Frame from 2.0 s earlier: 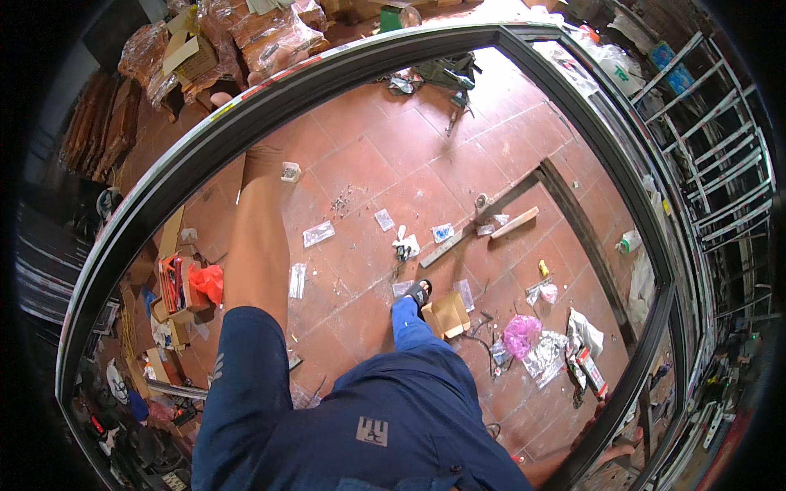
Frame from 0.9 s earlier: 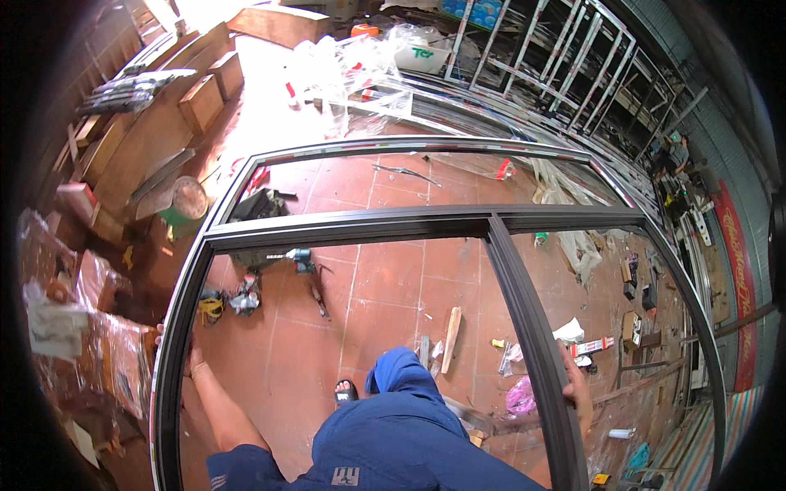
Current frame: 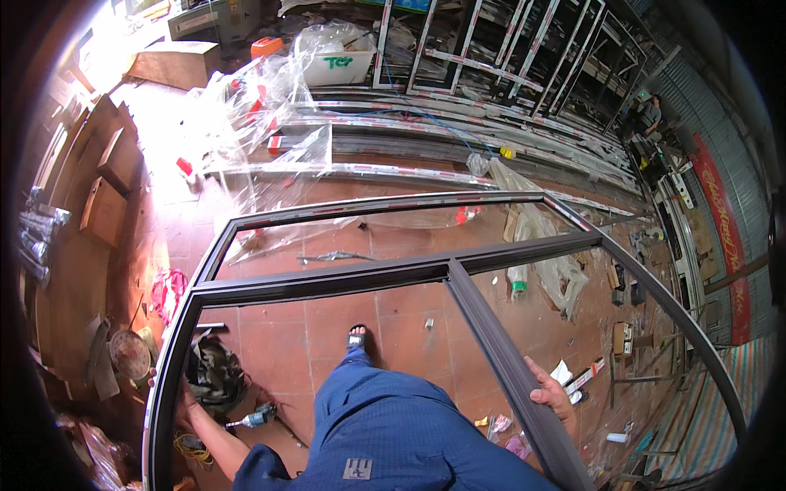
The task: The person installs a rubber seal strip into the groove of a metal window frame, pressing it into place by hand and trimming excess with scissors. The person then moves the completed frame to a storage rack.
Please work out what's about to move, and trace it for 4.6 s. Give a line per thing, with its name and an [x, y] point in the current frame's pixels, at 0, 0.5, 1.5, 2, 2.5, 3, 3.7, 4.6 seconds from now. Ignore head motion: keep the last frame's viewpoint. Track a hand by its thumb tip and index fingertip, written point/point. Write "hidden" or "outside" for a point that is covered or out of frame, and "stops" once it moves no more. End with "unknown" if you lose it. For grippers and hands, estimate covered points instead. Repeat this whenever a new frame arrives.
dark metal window frame with taped face: [506, 362] [536, 94] [537, 35] [556, 44] [535, 30] [521, 21] [515, 13] [518, 27]
left hand: [154, 397]/[148, 381] [212, 195]/[218, 178] [365, 62]/[368, 58] [410, 60]/[413, 52] [412, 63]/[407, 55] [409, 49]/[403, 43] [414, 54]/[408, 49] [424, 37]/[416, 41]
right hand: [535, 396]/[526, 361] [561, 220]/[550, 218] [564, 101]/[560, 110] [573, 88]/[569, 92] [551, 65]/[547, 70] [536, 53]/[531, 59] [534, 49]/[529, 52] [528, 48]/[522, 51]

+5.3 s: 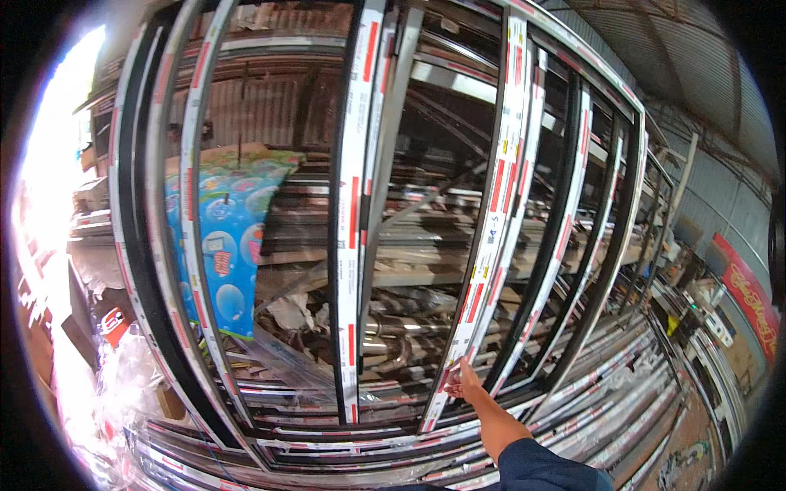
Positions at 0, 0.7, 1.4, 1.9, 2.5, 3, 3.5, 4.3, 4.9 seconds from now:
dark metal window frame with taped face: [491, 239] [463, 243] stops
left hand: [288, 481]/[286, 481] [325, 471]/[328, 463] [436, 315]/[403, 309] [425, 318]/[399, 333] [630, 295]/[628, 281] [623, 328]/[621, 318] [598, 382]/[596, 381] [636, 378]/[630, 383] [642, 396]/[641, 399]
right hand: [463, 358]/[453, 369] [435, 462]/[435, 467] [527, 486]/outside [590, 456]/[583, 462] [603, 463]/[600, 465] [649, 406]/[646, 410] [654, 394]/[651, 398] [660, 332]/[658, 335] [638, 322]/[636, 327]

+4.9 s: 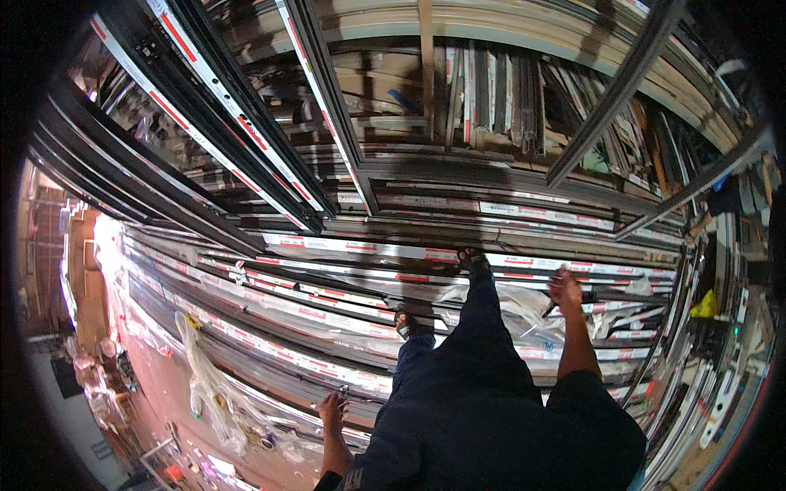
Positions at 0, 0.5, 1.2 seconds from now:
dark metal window frame with central bar: [626, 80] [633, 83] [634, 114]
left hand: [334, 389]/[337, 391] [353, 292]/[352, 288] [231, 46]/[234, 61]
right hand: [564, 268]/[556, 274] [658, 84]/[640, 79] [674, 142]/[659, 131]

